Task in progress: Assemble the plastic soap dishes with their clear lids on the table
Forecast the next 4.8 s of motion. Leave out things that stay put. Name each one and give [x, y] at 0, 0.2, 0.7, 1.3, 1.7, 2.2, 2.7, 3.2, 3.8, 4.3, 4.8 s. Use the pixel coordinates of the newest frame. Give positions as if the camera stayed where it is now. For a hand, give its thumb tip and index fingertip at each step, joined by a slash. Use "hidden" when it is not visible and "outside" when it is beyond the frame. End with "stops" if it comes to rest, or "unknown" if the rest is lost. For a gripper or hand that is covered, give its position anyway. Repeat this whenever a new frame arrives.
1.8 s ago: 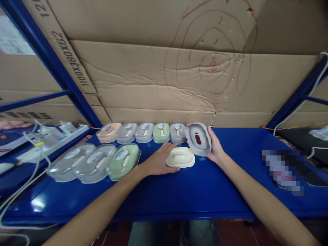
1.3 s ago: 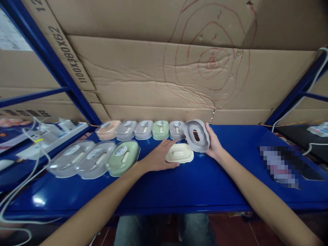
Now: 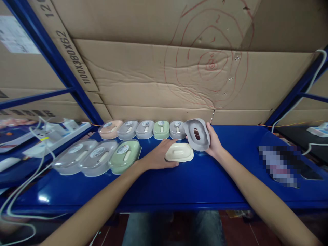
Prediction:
gray slotted soap dish shell: [197, 134] [192, 136] [177, 150] [176, 151] [178, 152] stops
cream soap dish base: [179, 152] [179, 153] hidden hidden hidden hidden hidden hidden hidden hidden [181, 162]
left hand: [179, 165]/[180, 141] [177, 164]/[178, 139] [178, 166]/[176, 135] [177, 165]/[178, 139] [177, 165]/[178, 141] [176, 167]/[180, 140] [177, 168]/[179, 140] [177, 168]/[181, 144] [175, 168]/[181, 144] [176, 168]/[180, 142] [177, 167]/[180, 144]
right hand: [204, 121]/[191, 127] [191, 136]/[189, 132] [173, 164]/[173, 146] [173, 164]/[170, 149] [178, 167]/[171, 146] [178, 167]/[172, 147] [178, 167]/[172, 150] [180, 168]/[172, 151] [179, 170]/[171, 154] [178, 171]/[172, 153] [177, 162]/[172, 154]

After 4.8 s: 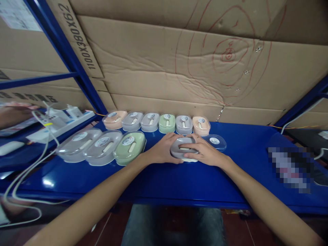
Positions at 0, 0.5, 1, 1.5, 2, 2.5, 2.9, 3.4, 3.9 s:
right hand: [183, 157]/[178, 149] [184, 153]/[179, 144] [185, 163]/[180, 146] stops

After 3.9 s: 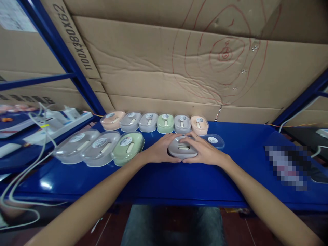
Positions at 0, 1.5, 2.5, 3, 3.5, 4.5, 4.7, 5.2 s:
clear lid with round sticker: [214, 141] [214, 141] [214, 141] [214, 141] [212, 141] [202, 133] [187, 142] [184, 145]
left hand: [182, 162]/[186, 136] [178, 159]/[184, 136] [178, 161]/[184, 138] [180, 163]/[186, 140] [182, 162]/[184, 138] [185, 161]/[183, 132] [186, 162]/[181, 127] [186, 161]/[181, 128]
right hand: [183, 163]/[178, 144] [193, 157]/[183, 136] [191, 161]/[182, 149] [190, 165]/[181, 148] [204, 149]/[203, 126] [194, 142]/[195, 128] [182, 153]/[180, 134] [179, 158]/[179, 139]

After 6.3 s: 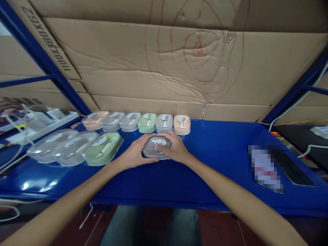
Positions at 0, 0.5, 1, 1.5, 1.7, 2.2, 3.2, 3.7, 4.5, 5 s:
gray slotted soap dish shell: [157, 148] [153, 145] [153, 145] [155, 147] [148, 150] [131, 146] [126, 144] stops
clear lid with round sticker: [157, 146] [155, 143] [155, 143] [155, 145] [147, 148] [129, 142] [124, 140] stops
peach slotted soap dish shell: [182, 124] [182, 124] [182, 124] [182, 124] [182, 124] [182, 124] [182, 124] [182, 124] [186, 128] [182, 143]
clear lid with round sticker: [182, 122] [182, 122] [182, 122] [182, 122] [182, 122] [182, 122] [182, 122] [182, 122] [185, 126] [180, 140]
left hand: [158, 159]/[157, 135] [156, 154]/[155, 135] [156, 152]/[155, 134] [153, 156]/[158, 140] [144, 162]/[150, 143] [137, 158]/[134, 138] unknown
right hand: [155, 145]/[155, 136] [155, 141]/[158, 131] [150, 156]/[158, 130] [153, 158]/[156, 132] [156, 153]/[159, 129] [162, 146]/[161, 134] [175, 139]/[178, 123] [175, 139]/[177, 123] [184, 136]/[191, 123] [186, 153]/[180, 131]

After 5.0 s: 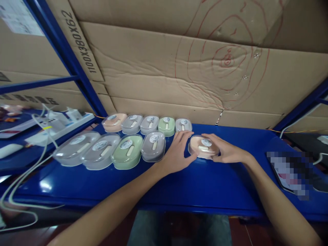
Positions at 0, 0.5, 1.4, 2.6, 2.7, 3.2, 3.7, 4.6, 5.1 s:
peach slotted soap dish shell: [203, 148] [197, 152] [197, 152] [194, 151] [194, 151] [196, 149] [205, 138] [211, 133] [200, 144]
clear lid with round sticker: [204, 145] [198, 150] [214, 134] [219, 136] stops
left hand: [197, 152]/[197, 135] [200, 169]/[196, 138] [194, 166]/[195, 139] [195, 165]/[194, 138] [195, 165]/[193, 137] [192, 164]/[192, 136] [194, 165]/[191, 132] [195, 166]/[192, 134] [197, 166]/[188, 129]
right hand: [209, 157]/[201, 135] [197, 165]/[192, 141] [209, 140]/[217, 129] [192, 166]/[188, 142] [192, 165]/[188, 142] [192, 158]/[192, 140] [206, 137]/[202, 131] [219, 126]/[206, 127] [197, 153]/[194, 136]

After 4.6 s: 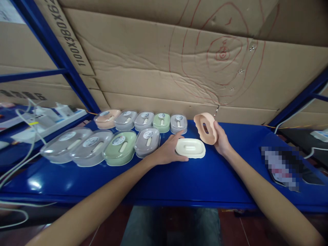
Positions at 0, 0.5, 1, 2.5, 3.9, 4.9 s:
peach slotted soap dish shell: [206, 128] [194, 140] [191, 143] [191, 145] [191, 148] [191, 149]
cream soap dish base: [190, 148] [189, 151] stops
left hand: [189, 162]/[187, 130] [191, 162]/[183, 125] [191, 154]/[189, 130] [188, 157]/[188, 132] [189, 162]/[190, 135] [189, 166]/[191, 140]
right hand: [213, 121]/[201, 123] [191, 148]/[189, 132] [189, 154]/[185, 135] [196, 155]/[189, 138] [194, 161]/[190, 141] [193, 162]/[190, 144]

